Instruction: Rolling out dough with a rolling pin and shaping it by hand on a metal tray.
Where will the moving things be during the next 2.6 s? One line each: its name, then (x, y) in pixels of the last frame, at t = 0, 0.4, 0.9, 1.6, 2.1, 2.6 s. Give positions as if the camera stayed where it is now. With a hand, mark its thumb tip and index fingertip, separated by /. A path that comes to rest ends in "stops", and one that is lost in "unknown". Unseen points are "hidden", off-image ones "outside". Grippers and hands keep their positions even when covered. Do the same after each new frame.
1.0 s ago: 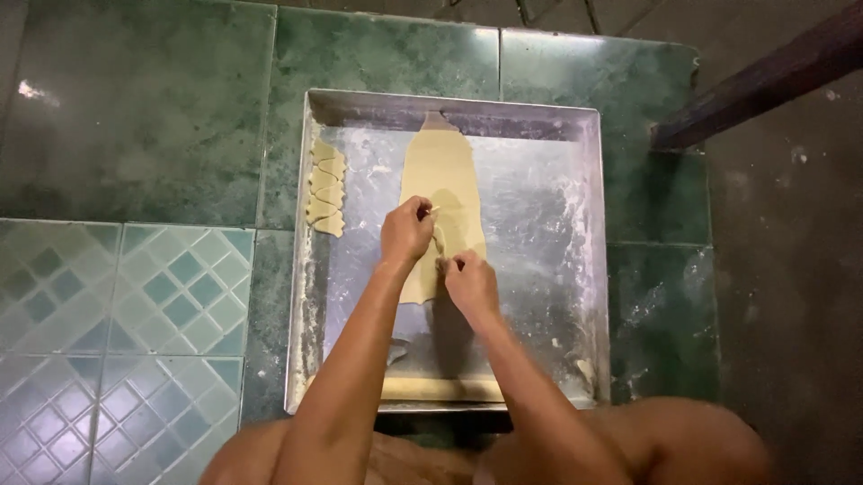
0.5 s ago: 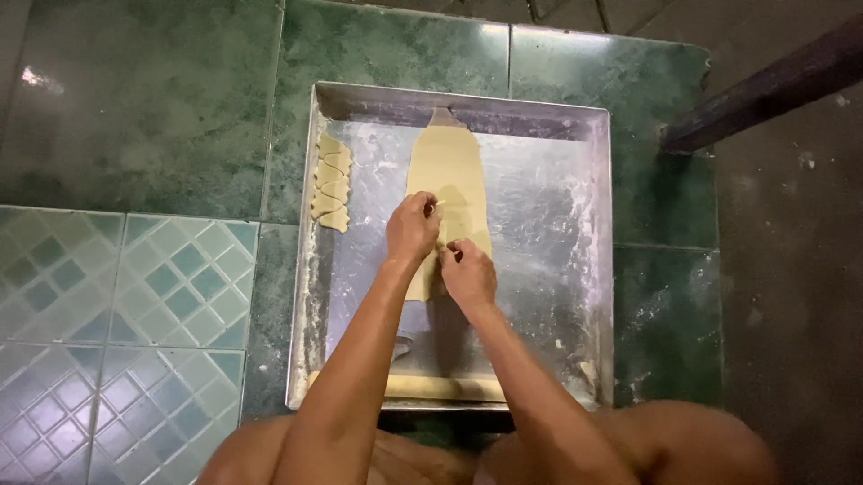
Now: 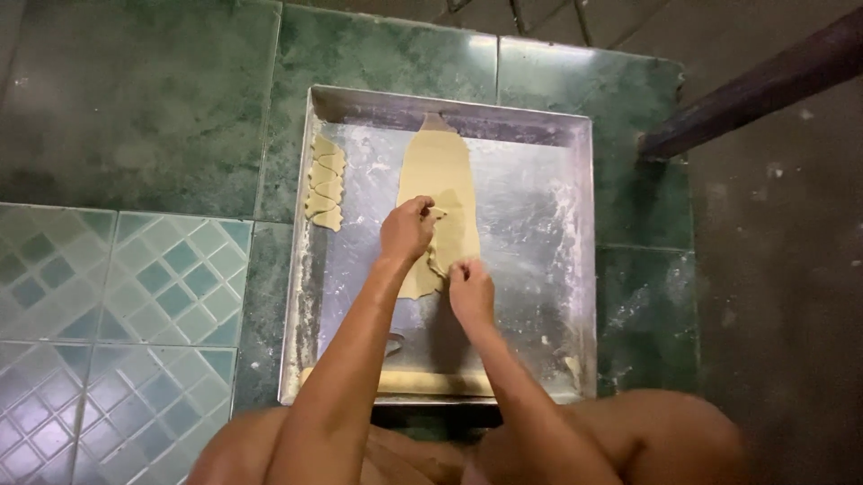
wooden rolling pin: (411, 383) (411, 383) (411, 383) (433, 398) (441, 366) (446, 289)
thin dough scrap strip: (433, 242) (436, 225) (435, 238) stops
left hand: (432, 221)/(431, 207) (447, 257)/(434, 237) (435, 259)/(431, 258) (410, 317)/(399, 298) (406, 309)/(391, 298) (394, 266)/(372, 253)
right hand: (454, 270)/(454, 270) (453, 321)/(454, 317) (440, 367)/(450, 360) (448, 382)/(459, 372) (457, 363)/(461, 345) (468, 295)/(470, 273)

